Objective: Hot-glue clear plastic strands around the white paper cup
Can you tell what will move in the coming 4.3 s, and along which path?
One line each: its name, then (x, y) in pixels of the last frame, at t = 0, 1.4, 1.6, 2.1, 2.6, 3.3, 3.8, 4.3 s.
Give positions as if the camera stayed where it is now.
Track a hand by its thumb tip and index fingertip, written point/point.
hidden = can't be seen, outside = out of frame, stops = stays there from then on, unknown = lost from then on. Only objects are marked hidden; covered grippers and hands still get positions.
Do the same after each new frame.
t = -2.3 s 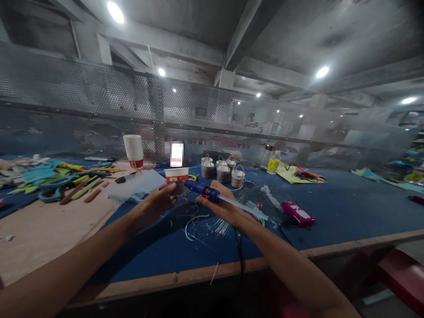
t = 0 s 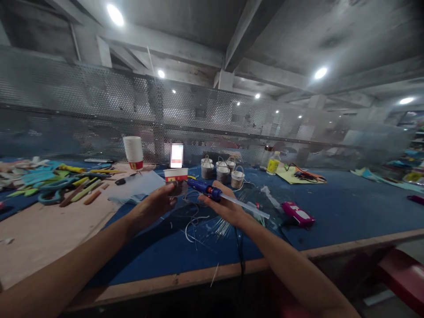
blue hot glue gun: (207, 190) (207, 189) (207, 189) (208, 187) (222, 193) (224, 206) hidden hidden
thin clear plastic strand: hidden hidden hidden hidden hidden hidden (184, 193) (193, 184)
left hand: (177, 184)/(184, 182) (175, 182)/(182, 182) (174, 183)/(181, 181) (174, 184)/(180, 182) (174, 185)/(176, 181) (178, 188)/(184, 184) (176, 184)/(183, 181) (178, 186)/(187, 183)
right hand: (199, 197)/(212, 197) (201, 196)/(212, 198) (201, 196)/(212, 198) (201, 195)/(212, 198) (226, 203)/(226, 192) (224, 201)/(219, 193) (180, 191)/(188, 197) (194, 181)/(195, 185)

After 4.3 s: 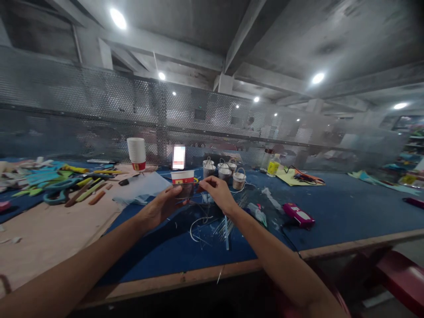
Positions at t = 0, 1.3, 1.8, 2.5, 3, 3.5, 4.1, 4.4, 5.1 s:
left hand: (184, 186)/(192, 183) (186, 190)/(196, 186) (187, 190)/(196, 186) (188, 192)/(197, 186) (188, 192)/(197, 188) (187, 192)/(197, 188) (187, 191)/(196, 189) (187, 191)/(192, 187) (192, 193)/(195, 189)

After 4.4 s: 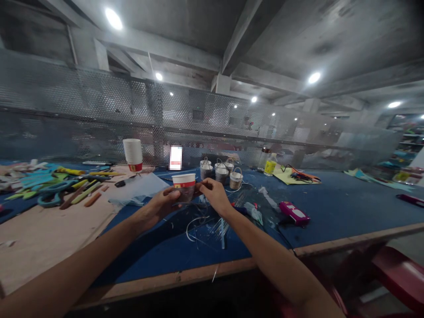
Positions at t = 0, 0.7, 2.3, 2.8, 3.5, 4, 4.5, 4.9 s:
white paper cup with red band: (184, 187) (184, 187) (183, 187) (177, 184) stops
blue hot glue gun: hidden (236, 211) (236, 211) (236, 211) (225, 207) (228, 193) (200, 186) (203, 189)
left hand: (183, 191)/(188, 188) (188, 193)/(191, 190) (184, 189)/(192, 189) (180, 186)/(184, 183) (178, 187)/(178, 184) (178, 187)/(180, 185) (177, 185)/(182, 183) (179, 187)/(184, 185)
right hand: (195, 184)/(197, 189) (193, 187)/(193, 191) (194, 187)/(193, 191) (190, 192)/(191, 196) (233, 210)/(231, 201) (229, 199)/(230, 191) (193, 196)/(198, 193) (197, 199)/(206, 199)

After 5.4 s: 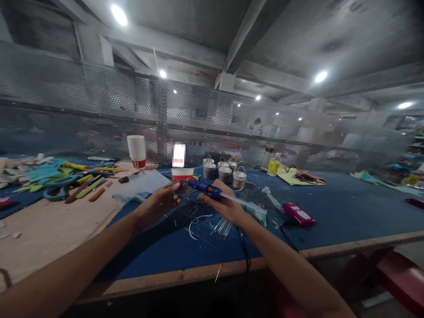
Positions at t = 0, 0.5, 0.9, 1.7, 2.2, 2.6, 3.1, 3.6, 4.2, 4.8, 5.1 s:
blue hot glue gun: (207, 189) (207, 190) (207, 189) (209, 189) (210, 189) (211, 189) (212, 187) (213, 186) (214, 186) (223, 195) (225, 202)
right hand: (200, 195)/(211, 198) (200, 196)/(212, 201) (200, 196)/(211, 201) (202, 195)/(212, 199) (202, 195)/(214, 197) (203, 194)/(215, 197) (204, 194)/(217, 195) (204, 193)/(217, 194) (205, 193)/(216, 194) (228, 202)/(226, 191) (233, 208)/(231, 200)

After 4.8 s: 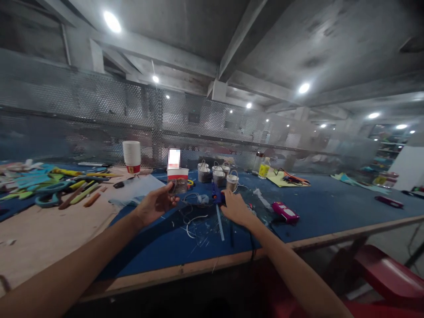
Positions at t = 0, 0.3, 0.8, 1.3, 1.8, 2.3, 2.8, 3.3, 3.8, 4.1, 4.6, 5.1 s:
white paper cup with red band: (178, 181) (178, 182) (178, 182) (179, 183) (180, 184) (182, 185) stops
blue hot glue gun: (218, 196) (219, 203) (214, 210) stops
left hand: (176, 185)/(178, 184) (177, 186)/(181, 183) (181, 187)/(184, 181) (179, 186)/(186, 183) (179, 186)/(186, 183) (180, 187)/(189, 184) (179, 187)/(191, 185) (179, 188)/(192, 185) (181, 189)/(191, 186) (182, 190)/(191, 187) (184, 190)/(185, 187) (188, 191)/(190, 187)
right hand: (222, 203)/(221, 194) (226, 209)/(225, 202) (185, 199)/(186, 193) (192, 183)/(193, 189) (194, 185)/(196, 188) (197, 181)/(197, 185) (196, 183)/(197, 186) (197, 183)/(197, 186) (194, 183)/(197, 187) (194, 182)/(198, 187) (197, 182)/(199, 186) (192, 186)/(195, 190)

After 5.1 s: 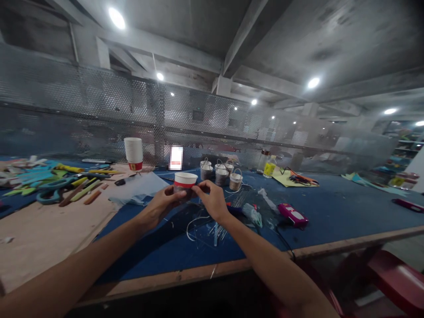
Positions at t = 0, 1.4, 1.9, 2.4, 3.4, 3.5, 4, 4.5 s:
blue hot glue gun: (227, 208) hidden (220, 204) (223, 204) (205, 187) (204, 188) stops
left hand: (188, 191)/(191, 186) (182, 185)/(185, 181) (182, 186)/(182, 185) (182, 187)/(180, 185) unknown
right hand: (193, 185)/(196, 190) (197, 184)/(197, 187) (225, 207)/(225, 201) (230, 207)/(229, 200) (198, 196)/(202, 197) (198, 197)/(203, 200) (197, 198)/(205, 201) (198, 198)/(208, 201)

